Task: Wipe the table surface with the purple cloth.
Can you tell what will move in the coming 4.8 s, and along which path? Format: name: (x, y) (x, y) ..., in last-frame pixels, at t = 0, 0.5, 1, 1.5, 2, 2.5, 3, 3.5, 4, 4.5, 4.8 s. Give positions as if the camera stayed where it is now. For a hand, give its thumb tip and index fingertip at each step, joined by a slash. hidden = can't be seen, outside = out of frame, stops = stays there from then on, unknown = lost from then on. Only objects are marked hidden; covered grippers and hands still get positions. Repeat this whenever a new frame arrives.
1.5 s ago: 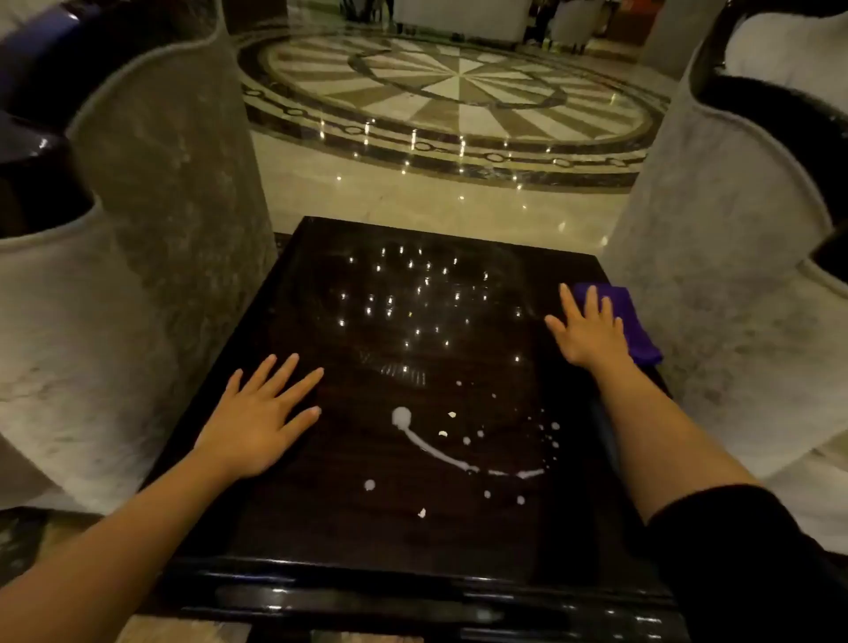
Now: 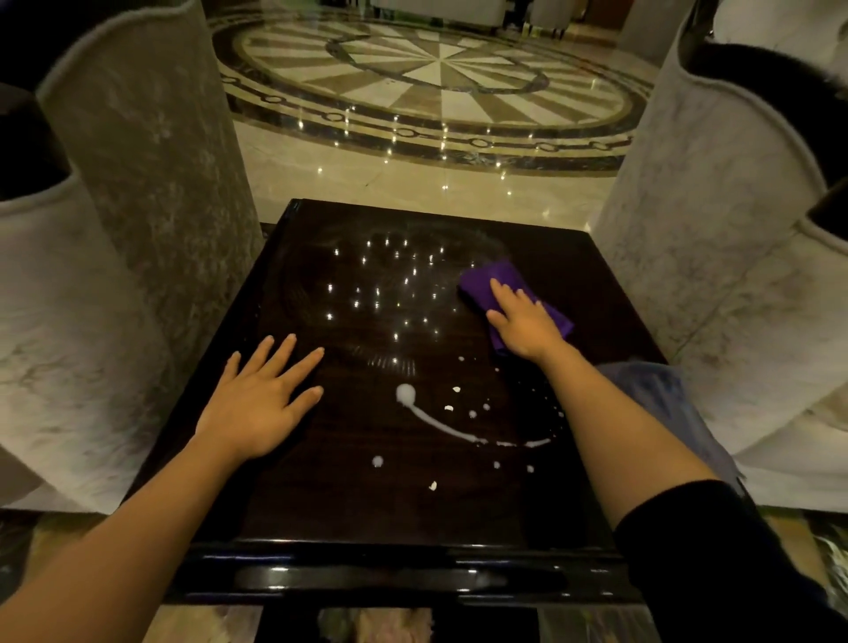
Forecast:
purple cloth: (511, 304) (421, 374) (381, 518) (438, 508) (535, 342) (533, 352) (481, 432) (399, 579) (400, 568) (512, 393) (566, 282)
left hand: (320, 383)/(316, 337) (318, 385)/(316, 343) (317, 386)/(315, 343) (318, 384)/(316, 342) (317, 383)/(316, 342) (317, 385)/(315, 344) (316, 386)/(315, 344) (315, 385)/(315, 344) (316, 386)/(315, 345) (328, 384)/(327, 335) (338, 363)/(335, 318)
right hand: (489, 310)/(495, 280) (418, 390)/(399, 356) (388, 544)/(354, 499) (476, 479)/(446, 431) (551, 338)/(542, 309) (527, 366)/(524, 326) (476, 451)/(470, 394) (408, 590)/(381, 524) (426, 539)/(406, 480) (527, 365)/(522, 314) (572, 254)/(571, 223)

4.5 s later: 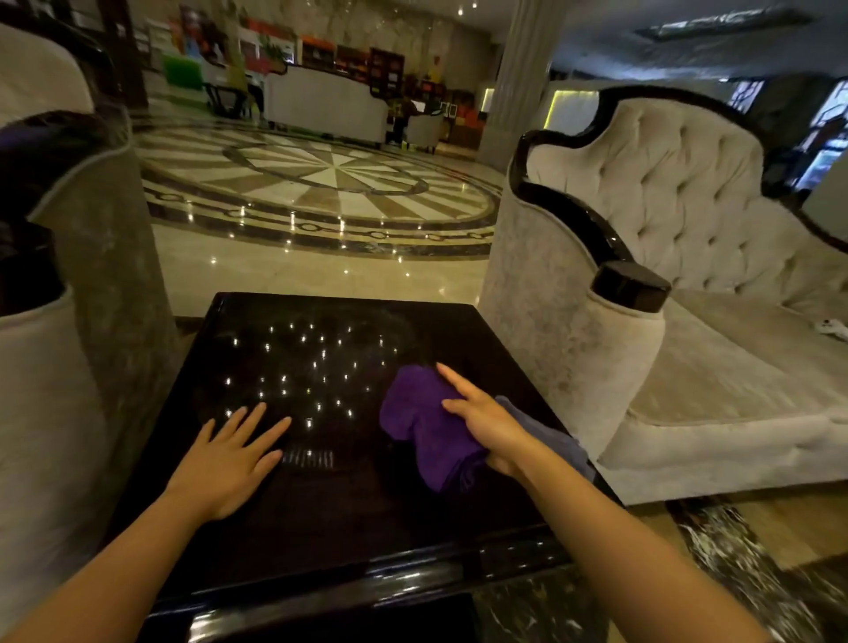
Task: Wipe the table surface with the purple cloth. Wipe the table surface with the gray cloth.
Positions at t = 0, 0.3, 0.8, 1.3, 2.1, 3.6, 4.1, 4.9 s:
purple cloth: (432, 424) (463, 336) (469, 344) (478, 368) stops
gray cloth: (550, 440) (550, 440) (550, 440) (550, 440) (524, 432) (439, 365) (413, 396) (321, 530)
left hand: (278, 447)/(274, 404) (284, 429)/(278, 391) (289, 432)/(279, 395) (289, 430)/(284, 398) (274, 463)/(272, 426) (270, 473)/(269, 435) (272, 474)/(270, 436) (264, 486)/(268, 438)
right hand: (440, 401)/(431, 366) (460, 322)/(457, 300) (445, 366)/(457, 343) (466, 376)/(461, 346) (493, 429)/(496, 399) (434, 354)/(424, 330) (395, 391)/(400, 367) (312, 550)/(289, 512)

